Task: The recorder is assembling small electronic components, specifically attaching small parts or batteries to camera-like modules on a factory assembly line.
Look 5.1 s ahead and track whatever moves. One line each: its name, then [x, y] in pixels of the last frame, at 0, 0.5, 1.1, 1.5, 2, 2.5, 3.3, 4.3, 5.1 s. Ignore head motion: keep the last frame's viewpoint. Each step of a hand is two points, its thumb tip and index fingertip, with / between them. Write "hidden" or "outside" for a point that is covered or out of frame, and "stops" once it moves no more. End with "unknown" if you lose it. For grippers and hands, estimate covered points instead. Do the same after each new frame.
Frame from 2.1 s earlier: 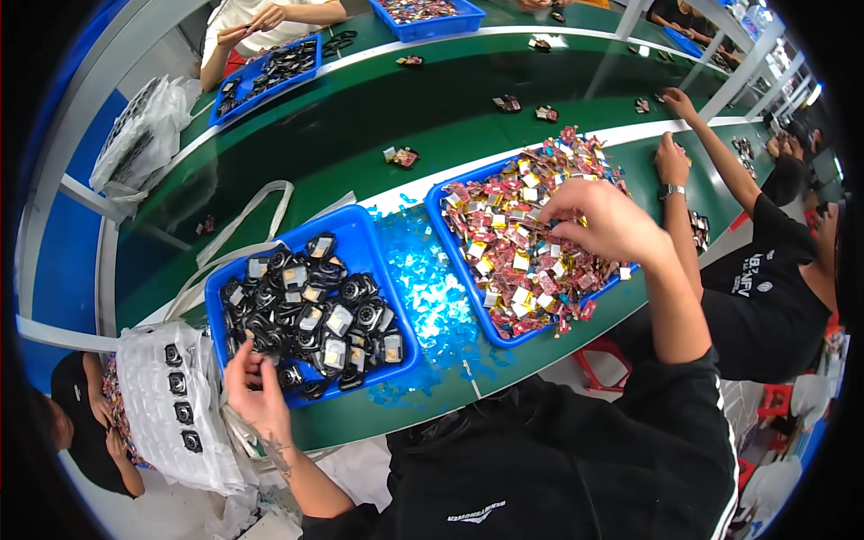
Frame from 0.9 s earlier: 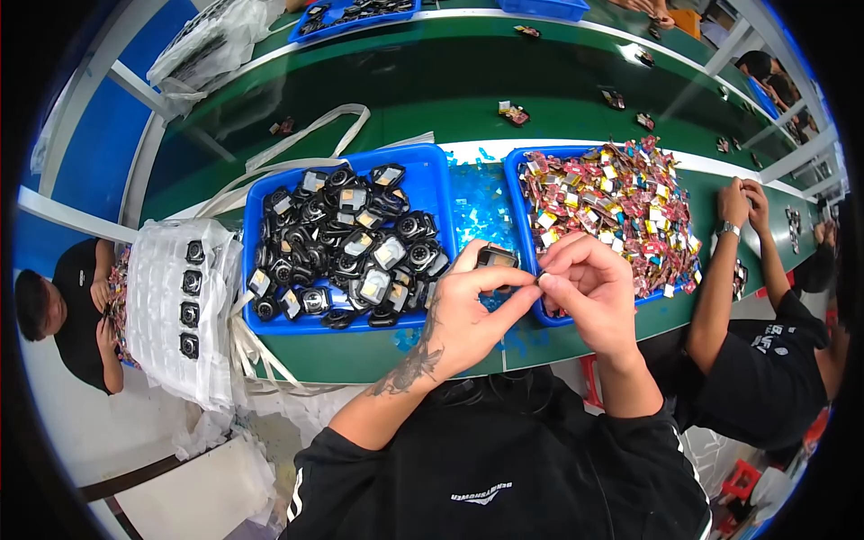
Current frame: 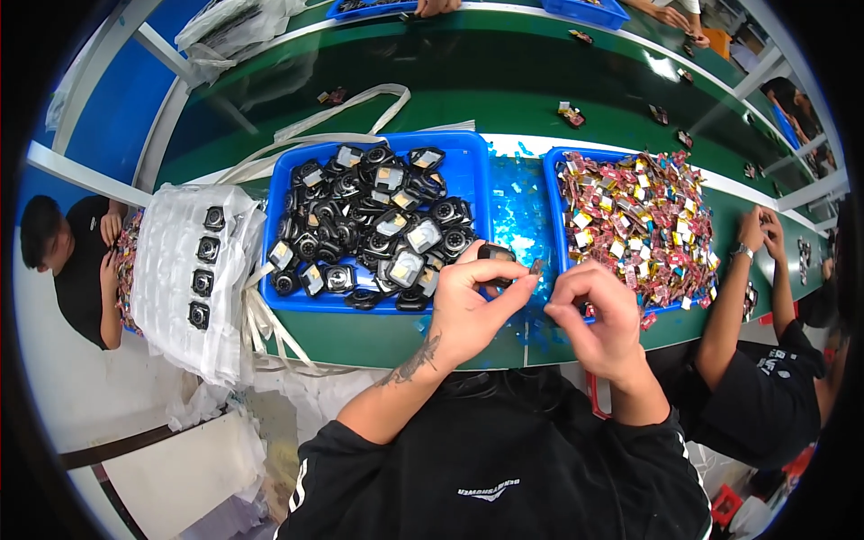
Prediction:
black camera housing: [495, 258] [516, 270] [528, 255] [533, 261] [536, 268] [527, 256] [523, 281] [519, 284] [543, 101]
red circuit board with battery: [536, 269] [546, 276] [541, 267] [539, 272] [536, 280] [534, 287] [545, 298] [523, 283] [532, 101]
left hand: [531, 286]/[531, 277] [520, 287]/[530, 248] [520, 275]/[517, 226] [526, 289]/[532, 237] [518, 296]/[527, 246] [509, 284]/[511, 239] [507, 306]/[519, 295] [517, 305]/[509, 251] unknown
right hand: [557, 293]/[563, 290] [570, 281]/[569, 268] [545, 275]/[550, 267] [538, 278]/[541, 269] [531, 281]/[550, 281] [539, 298]/[544, 274] [549, 300]/[549, 295] [530, 296]/[543, 259] [537, 107]/[548, 88]

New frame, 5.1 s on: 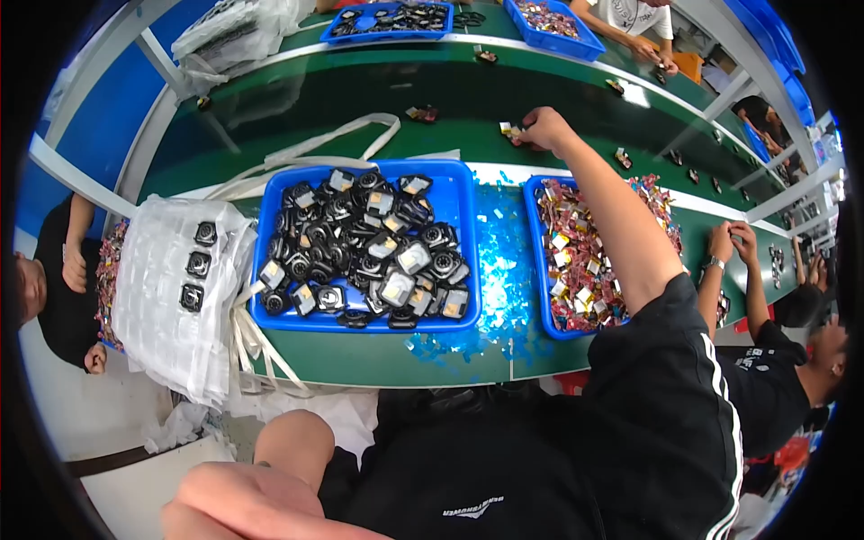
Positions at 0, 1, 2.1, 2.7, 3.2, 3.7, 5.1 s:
black camera housing: [522, 132] [588, 145] stops
red circuit board with battery: [512, 132] [576, 139] stops
black camera housing: hidden [439, 232] [549, 289] [462, 276] [482, 266] [504, 287] [513, 298]
red circuit board with battery: hidden hidden [585, 317] [504, 285] [542, 297] [519, 295] hidden
right hand: [515, 138]/[526, 120] [445, 238]/[453, 222] [588, 317]/[600, 309] [539, 297]/[539, 282] [559, 299]/[565, 290] [523, 299]/[523, 288] [522, 313]/[528, 309]

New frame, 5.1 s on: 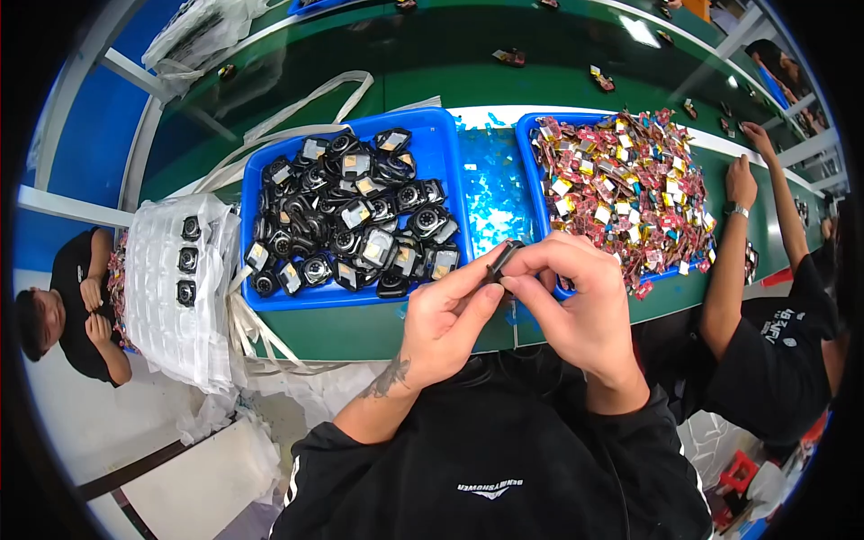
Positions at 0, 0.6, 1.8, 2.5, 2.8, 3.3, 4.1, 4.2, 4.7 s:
black camera housing: [502, 261] [506, 261] [528, 288] [495, 245] [488, 260] [485, 261] [492, 260] [492, 258] [499, 250]
red circuit board with battery: hidden hidden hidden [511, 283] [511, 286] [509, 287] [492, 265] stops
left hand: [496, 290]/[503, 245] [500, 292]/[504, 245] [492, 314]/[500, 266] [472, 280]/[494, 245] [490, 298]/[501, 265] [479, 288]/[487, 273] [496, 281]/[495, 233] [497, 280]/[493, 226] [501, 280]/[490, 223]
right hand: [514, 279]/[519, 274] [518, 284]/[520, 275] [521, 296]/[559, 288] [531, 279]/[526, 270] [527, 274]/[521, 273] [518, 286]/[522, 269] [512, 268]/[530, 251] [514, 263]/[531, 248] [517, 270]/[540, 269]

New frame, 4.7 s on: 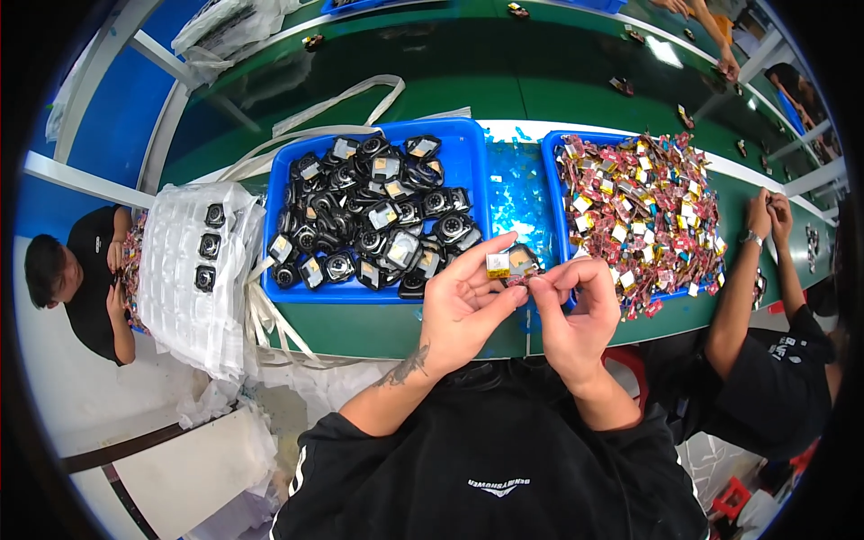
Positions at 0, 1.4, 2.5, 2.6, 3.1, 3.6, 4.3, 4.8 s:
black camera housing: [518, 261] hidden [577, 90] stops
red circuit board with battery: [510, 271] hidden [573, 84] stops
black camera housing: hidden [399, 236] [496, 223] [530, 224] [495, 247] [484, 269] [470, 283] [479, 287]
red circuit board with battery: hidden hidden [634, 236] [604, 267] [541, 279] [517, 294] [516, 306] [516, 312]
left hand: [517, 290]/[510, 234] [408, 240]/[399, 211] [536, 271]/[540, 230] [567, 281]/[573, 237] [520, 263]/[535, 273] [516, 302]/[514, 297] [503, 316]/[503, 302] [508, 320]/[504, 306]
right hand: [533, 281]/[555, 281] [497, 109]/[499, 95] [654, 242]/[654, 229] [622, 265]/[626, 248] [537, 291]/[550, 272] [526, 292]/[535, 270] [521, 306]/[526, 307] [524, 305]/[526, 307]

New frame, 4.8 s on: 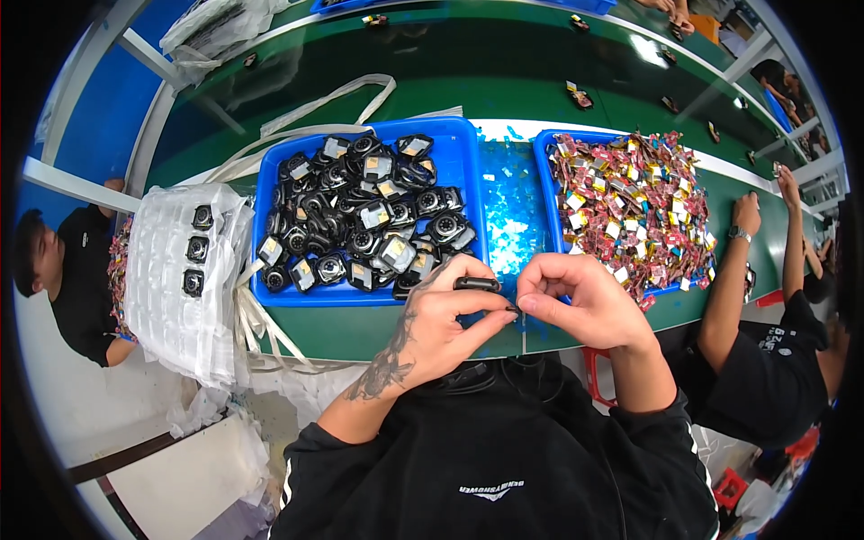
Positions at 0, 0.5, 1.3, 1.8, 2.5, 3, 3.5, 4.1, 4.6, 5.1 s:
black camera housing: [477, 285] [482, 309] [468, 244] [499, 257] [513, 260] [532, 278] [502, 253] [479, 287] [514, 270] [510, 267]
red circuit board with battery: [514, 309] [520, 304] [529, 304] [511, 281] [522, 292] [528, 299] [520, 280] [519, 286] [516, 274] [508, 274]
left hand: [507, 318]/[503, 304] [492, 304]/[503, 294] [476, 264]/[457, 210] [492, 291]/[491, 236] [497, 295]/[501, 243] [496, 304]/[510, 259] [478, 277]/[478, 229] [501, 307]/[505, 296] [505, 299]/[499, 242] [510, 299]/[500, 243]
right hand: [523, 303]/[525, 304] [524, 268]/[525, 280] [532, 279]/[518, 265] [517, 281]/[520, 275] [519, 282]/[521, 277] [523, 294]/[559, 287] [530, 302]/[535, 274] [533, 302]/[536, 292] [521, 289]/[541, 263] [520, 286]/[534, 248]

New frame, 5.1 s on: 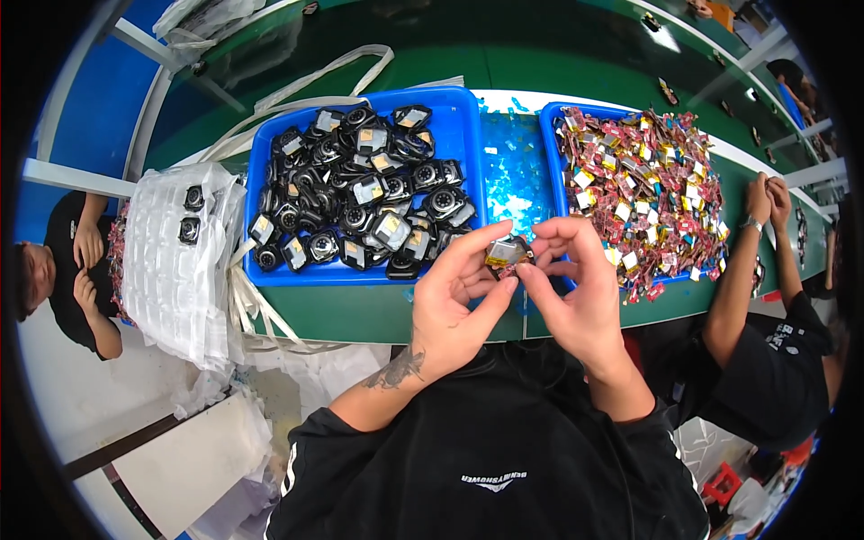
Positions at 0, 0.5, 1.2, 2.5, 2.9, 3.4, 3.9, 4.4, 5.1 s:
black camera housing: [509, 254] [485, 101] [521, 34] stops
red circuit board with battery: [506, 261] [472, 113] [513, 37] stops
black camera housing: hidden hidden hidden [480, 240] [515, 216] [428, 308] [496, 270] [503, 309] [546, 234]
black plastic frame ring: hidden hidden [357, 184] [405, 216] [442, 213] [431, 192] [446, 211] [470, 225] [498, 241]
left hand: [511, 282]/[503, 221] [384, 211]/[374, 178] [356, 181]/[356, 170] [398, 225]/[398, 191] [418, 220]/[438, 193] [423, 244]/[443, 182] [429, 235]/[440, 199] [479, 276]/[501, 246] [491, 268]/[507, 244]
right hand: [523, 268]/[539, 229] [508, 107]/[501, 77] [579, 111]/[580, 106] [486, 214]/[503, 210] [469, 238]/[478, 192] [424, 321]/[421, 244] [496, 275]/[498, 267] [494, 321]/[499, 307] [542, 241]/[541, 232]

